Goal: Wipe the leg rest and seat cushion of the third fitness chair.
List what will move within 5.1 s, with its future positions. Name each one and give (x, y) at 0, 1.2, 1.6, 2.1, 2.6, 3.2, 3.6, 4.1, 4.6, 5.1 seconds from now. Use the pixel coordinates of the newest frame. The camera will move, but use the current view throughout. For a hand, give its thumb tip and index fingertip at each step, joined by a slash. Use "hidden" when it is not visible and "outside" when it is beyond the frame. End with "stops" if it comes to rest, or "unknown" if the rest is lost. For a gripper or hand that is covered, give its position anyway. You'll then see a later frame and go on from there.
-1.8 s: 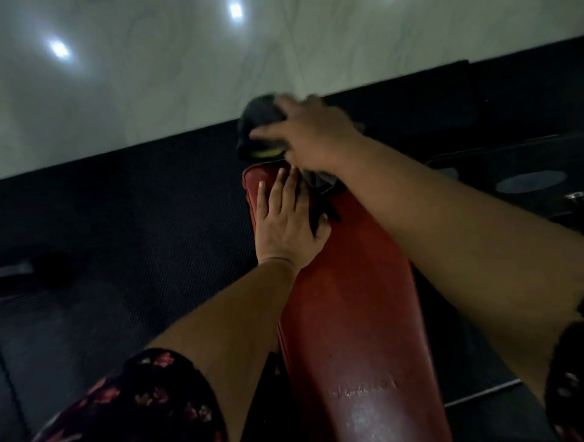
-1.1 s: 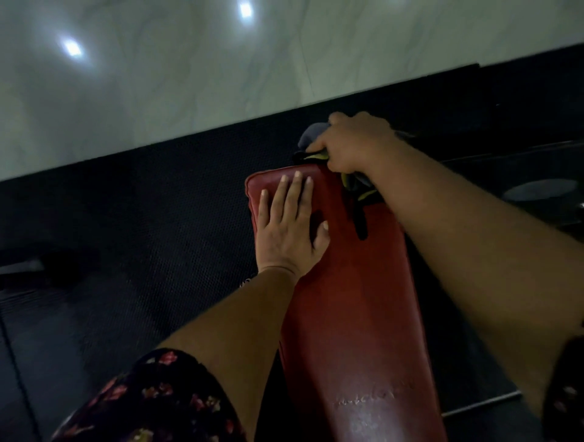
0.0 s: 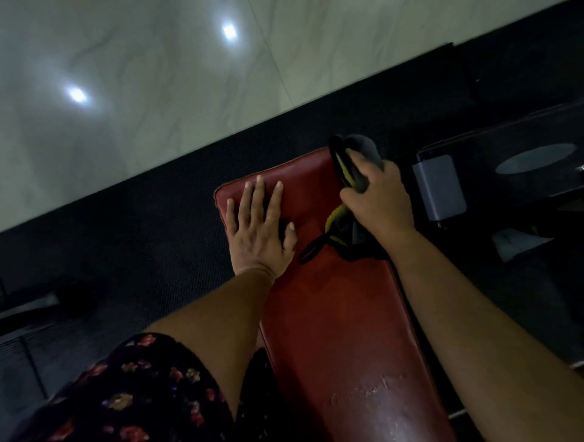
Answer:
dark grey cloth with yellow trim: (352, 200) (390, 275) (398, 311) (413, 364) (430, 415) outside outside outside outside outside
left hand: (289, 220)/(273, 183) (289, 220)/(273, 182) (291, 224)/(279, 179) (298, 234)/(299, 191) (401, 349)/(413, 316) (400, 344)/(409, 310) (400, 349)/(409, 311) (422, 406)/(450, 367) outside/(453, 415) outside/(453, 423)
right hand: (344, 189)/(349, 150) (385, 257)/(382, 220) (392, 288)/(396, 247) (408, 345)/(418, 302) (428, 397)/(439, 353) (449, 424)/(463, 407) outside/(470, 427) outside outside outside

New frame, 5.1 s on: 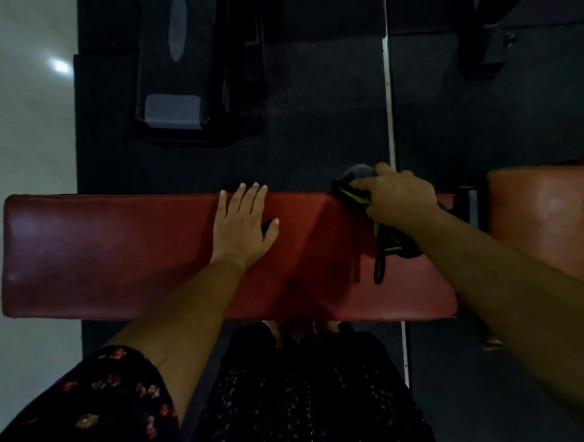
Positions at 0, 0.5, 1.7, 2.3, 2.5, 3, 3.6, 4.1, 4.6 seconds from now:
dark grey cloth with yellow trim: (383, 215) (434, 214) (451, 266) (451, 318) (444, 318) (418, 331) (369, 331) (338, 339) (316, 336)
left hand: (276, 218)/(260, 188) (359, 224)/(358, 186) (387, 233)/(397, 203) (388, 235)/(398, 205) (391, 236)/(400, 205) (356, 284)/(388, 262) (356, 283)/(387, 263) (354, 277)/(377, 265) (281, 286)/(311, 269)
right hand: (374, 203)/(356, 176) (427, 205)/(420, 175) (453, 251)/(462, 218) (451, 313)/(467, 277) (446, 308)/(465, 278) (444, 323)/(463, 320) (397, 326)/(417, 327) (363, 334)/(386, 328) (334, 323)/(372, 327)

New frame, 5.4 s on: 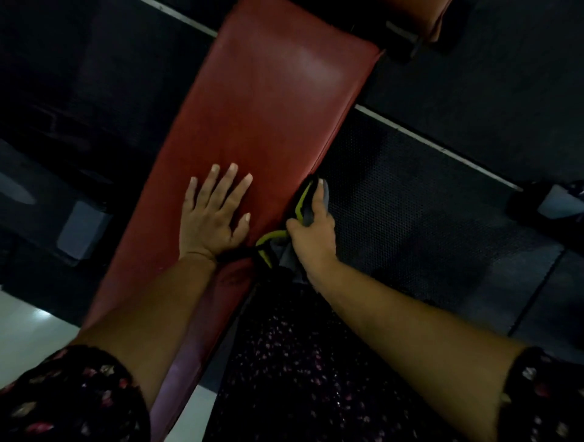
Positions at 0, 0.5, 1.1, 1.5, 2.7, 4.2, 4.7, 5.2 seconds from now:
dark grey cloth with yellow trim: (290, 237) (258, 296) (254, 328) (235, 352) (208, 384) outside outside outside
left hand: (245, 207)/(243, 172) (215, 289)/(206, 253) (210, 291)/(202, 255) (211, 291)/(204, 256) (179, 349)/(181, 317) (124, 398)/(131, 374) (111, 405)/(113, 378) (106, 412)/(116, 374)
right hand: (286, 219)/(320, 177) (253, 280)/(282, 231) (246, 315)/(268, 264) (226, 349)/(247, 293) (203, 380)/(241, 340) outside outside outside

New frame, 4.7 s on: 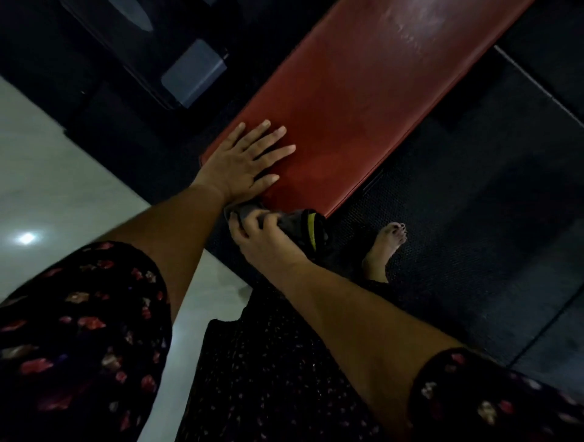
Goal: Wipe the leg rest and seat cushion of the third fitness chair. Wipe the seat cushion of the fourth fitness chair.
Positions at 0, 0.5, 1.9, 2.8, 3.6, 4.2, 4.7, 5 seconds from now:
dark grey cloth with yellow trim: (287, 228) (349, 244) hidden hidden hidden hidden hidden hidden
right hand: (244, 247)/(228, 222) (355, 259)/(328, 248) unknown

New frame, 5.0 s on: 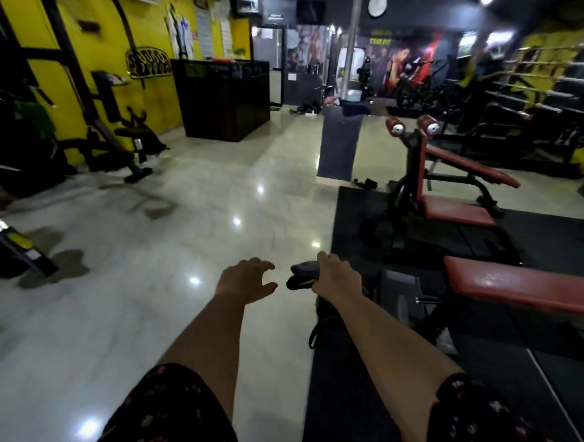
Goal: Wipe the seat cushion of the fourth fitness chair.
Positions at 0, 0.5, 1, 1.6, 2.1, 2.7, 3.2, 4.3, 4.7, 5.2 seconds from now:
dark grey cloth with yellow trim: (319, 285) (300, 260) (322, 217) (351, 198) (387, 208) (456, 246) (515, 285) (563, 255) (574, 248) outside
left hand: (276, 283)/(273, 263) (258, 256)/(256, 240) (296, 216)/(293, 205) (328, 196)/(330, 188) (367, 197)/(373, 193) (425, 224)/(436, 220) (484, 253)/(498, 250) (524, 232)/(536, 229) (530, 229)/(540, 225) (571, 236)/(578, 232)
right hand: (318, 282)/(321, 260) (297, 253)/(299, 237) (322, 213)/(324, 202) (350, 197)/(356, 190) (390, 205)/(399, 200) (456, 245)/(470, 241) (516, 281)/(533, 279) (565, 251)/(579, 248) (575, 244)/outside outside

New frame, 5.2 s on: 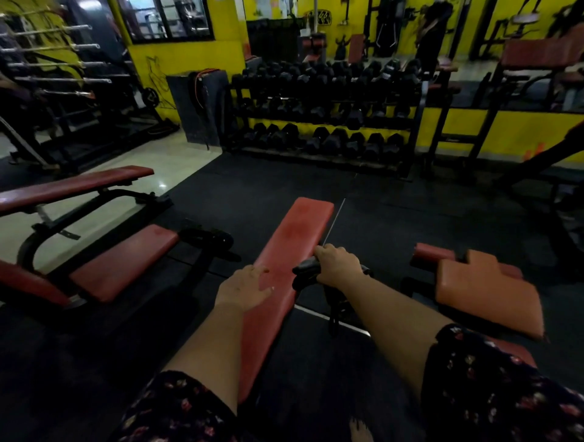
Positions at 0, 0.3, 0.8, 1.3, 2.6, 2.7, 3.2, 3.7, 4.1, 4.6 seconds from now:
dark grey cloth with yellow trim: (326, 278) (347, 236) (350, 222) (321, 208) (230, 203) (227, 209) (251, 252) (292, 273) (235, 281) (230, 300)
left hand: (273, 286)/(269, 267) (301, 244)/(294, 230) (308, 235)/(300, 224) (282, 216)/(276, 209) (226, 231)/(206, 234) (226, 241)/(205, 245) (278, 285)/(255, 301) (329, 309)/(314, 334) (282, 315)/(272, 344) (277, 334)/(268, 353)
right hand: (320, 273)/(320, 258) (345, 231)/(342, 219) (348, 219)/(346, 209) (315, 203)/(313, 195) (230, 201)/(217, 198) (228, 209)/(214, 207) (250, 250)/(231, 253) (291, 273)/(274, 280) (234, 280)/(213, 289) (226, 302)/(205, 318)

